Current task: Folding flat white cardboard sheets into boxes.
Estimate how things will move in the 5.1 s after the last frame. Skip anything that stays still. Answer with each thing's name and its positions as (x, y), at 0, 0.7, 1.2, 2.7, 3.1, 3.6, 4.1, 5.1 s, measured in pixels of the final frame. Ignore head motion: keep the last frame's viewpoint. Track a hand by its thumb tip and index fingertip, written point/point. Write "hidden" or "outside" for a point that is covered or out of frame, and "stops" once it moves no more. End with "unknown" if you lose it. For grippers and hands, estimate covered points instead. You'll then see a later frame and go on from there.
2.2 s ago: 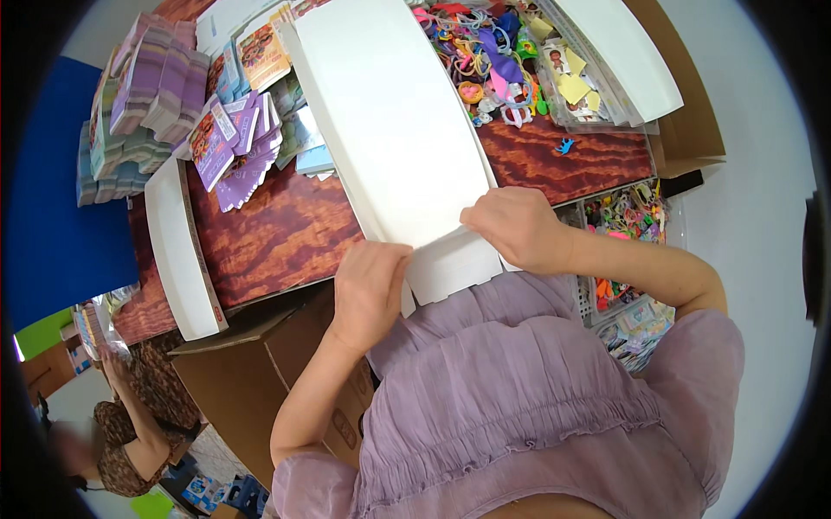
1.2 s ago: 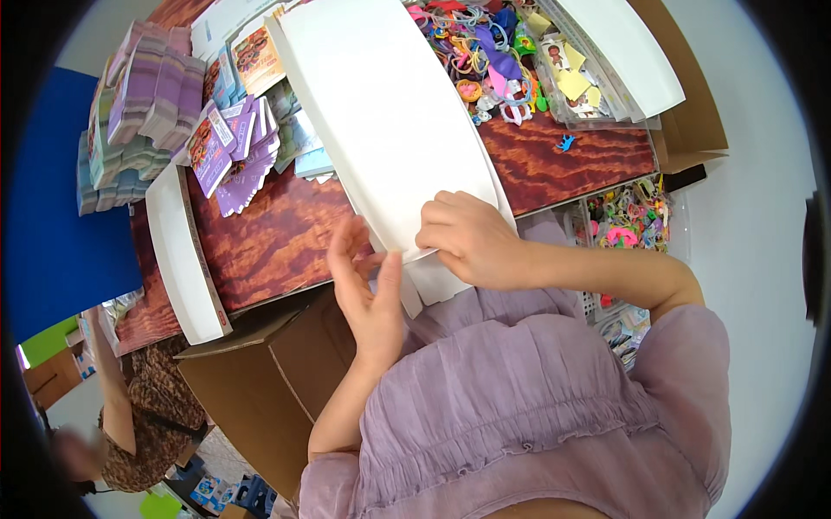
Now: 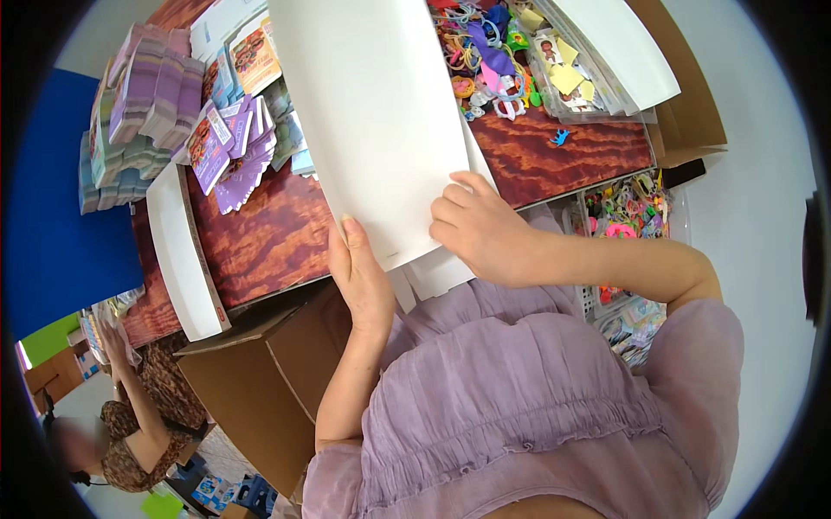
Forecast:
white cardboard box sheet: (367, 117) (433, 106) (396, 132) (383, 119) (388, 120) (385, 116) (383, 117) (342, 114)
left hand: (345, 215)/(366, 205) (272, 224)/(260, 189) (367, 266)/(375, 246) (396, 258)/(404, 237) (401, 267)/(406, 237) (402, 248)/(403, 224) (408, 250)/(410, 235) (344, 214)/(375, 201)
right hand: (456, 240)/(439, 238) (488, 63)/(487, 67) (493, 170)/(462, 148) (492, 260)/(469, 226) (483, 249)/(465, 232) (465, 218)/(457, 201) (459, 237)/(450, 231) (429, 248)/(414, 242)

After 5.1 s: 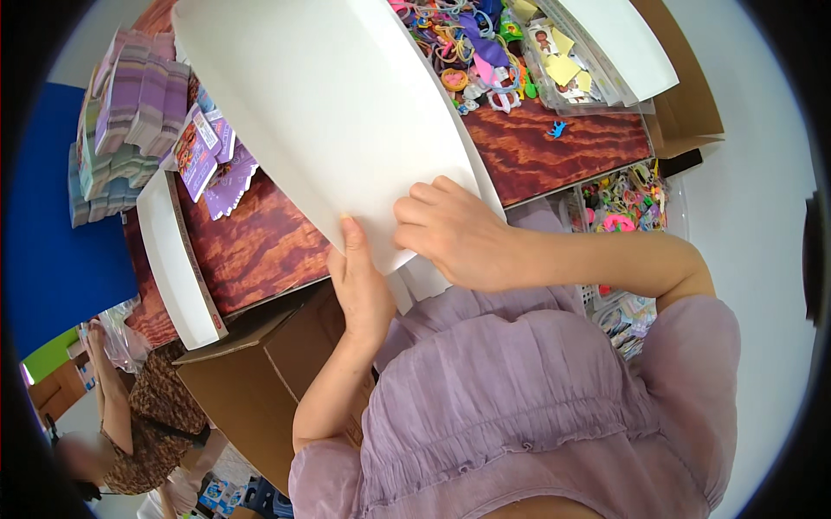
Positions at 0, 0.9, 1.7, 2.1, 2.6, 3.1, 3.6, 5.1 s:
white cardboard box sheet: (331, 110) (301, 77) outside outside (612, 7) (627, 33) stops
white cardboard box sheet: (422, 279) (422, 279) (422, 279) (422, 279) (422, 279) (389, 137) (390, 141) (375, 121)
left hand: (336, 214)/(368, 199) (305, 200)/(333, 182) (373, 211)/(390, 183) (359, 220)/(374, 206) (347, 240)/(350, 222) (368, 291)/(387, 259) (369, 294)/(379, 274) (396, 259)/(401, 240)
right hand: (425, 246)/(410, 240) (428, 193)/(421, 189) (645, 91)/(632, 78) (653, 84)/(639, 69) (656, 114)/(632, 85) (515, 240)/(499, 230) (520, 261)/(523, 251) (481, 251)/(464, 231)

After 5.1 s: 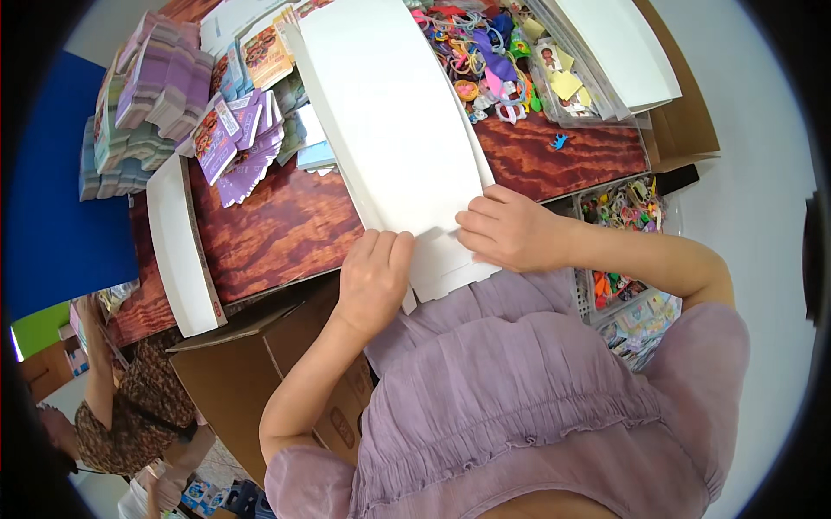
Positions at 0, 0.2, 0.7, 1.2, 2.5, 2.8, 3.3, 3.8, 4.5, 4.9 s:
white cardboard box sheet: (390, 123) (390, 117) (389, 118) (390, 116) (320, 106) (308, 104) (331, 96) (373, 116) (423, 123) (396, 131)
left hand: (401, 259)/(407, 240) (398, 256)/(406, 237) (411, 263)/(409, 246) (402, 234)/(395, 223) (347, 217)/(372, 199) (333, 208)/(365, 193) (319, 196)/(347, 182) (330, 193)/(358, 186) (210, 185)/(207, 158) (382, 179)/(337, 143)
right hand: (482, 255)/(467, 233) (487, 266)/(460, 229) (471, 236)/(462, 222) (459, 226)/(446, 212) (428, 251)/(424, 246) (433, 235)/(420, 225) (454, 199)/(434, 199) (455, 240)/(450, 231) (496, 105)/(487, 105) (451, 147)/(464, 84)

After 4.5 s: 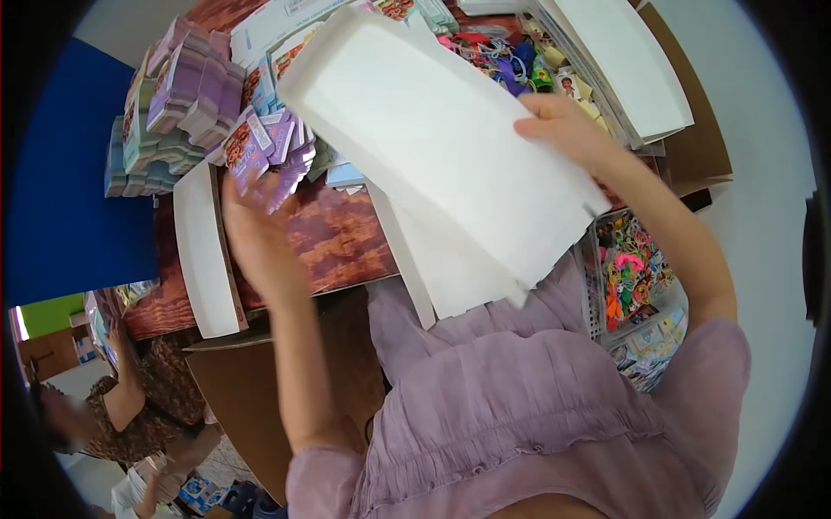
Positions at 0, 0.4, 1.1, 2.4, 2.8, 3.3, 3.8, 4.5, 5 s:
white cardboard box sheet: (441, 149) (417, 157) (432, 177) (416, 158) (412, 158) (407, 155) (406, 149) (414, 150) (362, 139)
left hand: (237, 203)/(233, 176) (403, 203)/(360, 167) (402, 305)/(427, 284) (421, 269)/(421, 263) (420, 281)/(421, 272) (420, 289)/(419, 272) (424, 270)/(414, 255) (420, 271)/(419, 255) (368, 244)/(389, 224)
right hand: (511, 132)/(503, 131) (469, 173)/(481, 111) (543, 253)/(528, 247) (507, 279)/(488, 258) (502, 270)/(485, 254) (494, 259)/(484, 246) (480, 246)/(470, 230) (451, 266)/(445, 260) (435, 277)/(426, 268)

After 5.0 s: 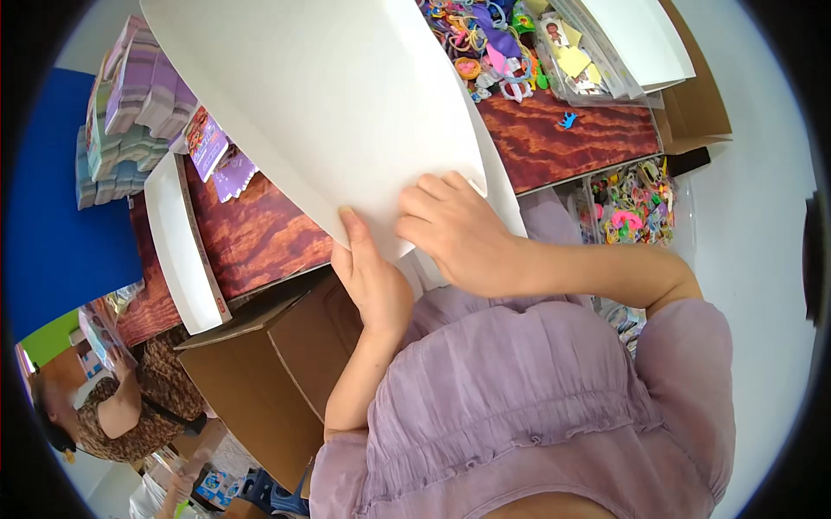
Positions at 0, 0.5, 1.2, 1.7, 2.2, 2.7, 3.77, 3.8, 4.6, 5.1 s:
white cardboard box sheet: (331, 97) (312, 90) (332, 86) outside outside (653, 26) stops
white cardboard box sheet: (422, 272) (422, 272) (422, 272) (422, 272) (422, 272) (422, 272) (405, 130) (405, 130) (424, 141) (393, 112)
left hand: (345, 212)/(369, 189) (318, 199)/(343, 178) (348, 195)/(357, 171) (362, 201)/(380, 186) (330, 217)/(347, 202) (374, 274)/(382, 243) (399, 288)/(404, 271) (397, 288)/(403, 272) (347, 265)/(364, 233) (398, 246)/(408, 230)
right hand: (423, 244)/(412, 234) (447, 193)/(435, 189) (453, 216)/(446, 203) (683, 86)/(674, 72) (684, 104)/(677, 95) (642, 136)/(627, 119) (530, 249)/(526, 240) (531, 249)/(527, 240) (553, 194)/(539, 190) (491, 223)/(479, 210)

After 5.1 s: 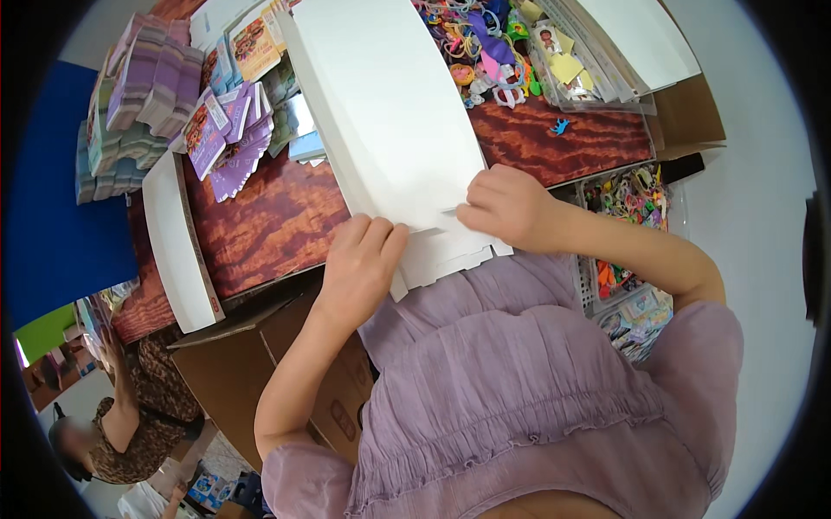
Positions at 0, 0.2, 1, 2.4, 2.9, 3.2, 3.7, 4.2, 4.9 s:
white cardboard box sheet: (387, 117) (386, 117) (386, 114) (353, 114) (343, 102) (340, 96) (375, 105) (468, 168) (399, 126)
left hand: (390, 249)/(400, 234) (391, 253)/(400, 234) (406, 261)/(405, 241) (364, 217)/(371, 201) (353, 209)/(373, 194) (349, 202)/(373, 189) (327, 195)/(351, 181) (317, 176)/(325, 180) (360, 240)/(381, 214)
right hand: (482, 227)/(470, 214) (482, 239)/(471, 225) (477, 225)/(463, 211) (438, 250)/(429, 242) (424, 239)/(410, 234) (412, 242)/(403, 230) (447, 199)/(433, 198) (482, 73)/(442, 52) (482, 143)/(460, 107)

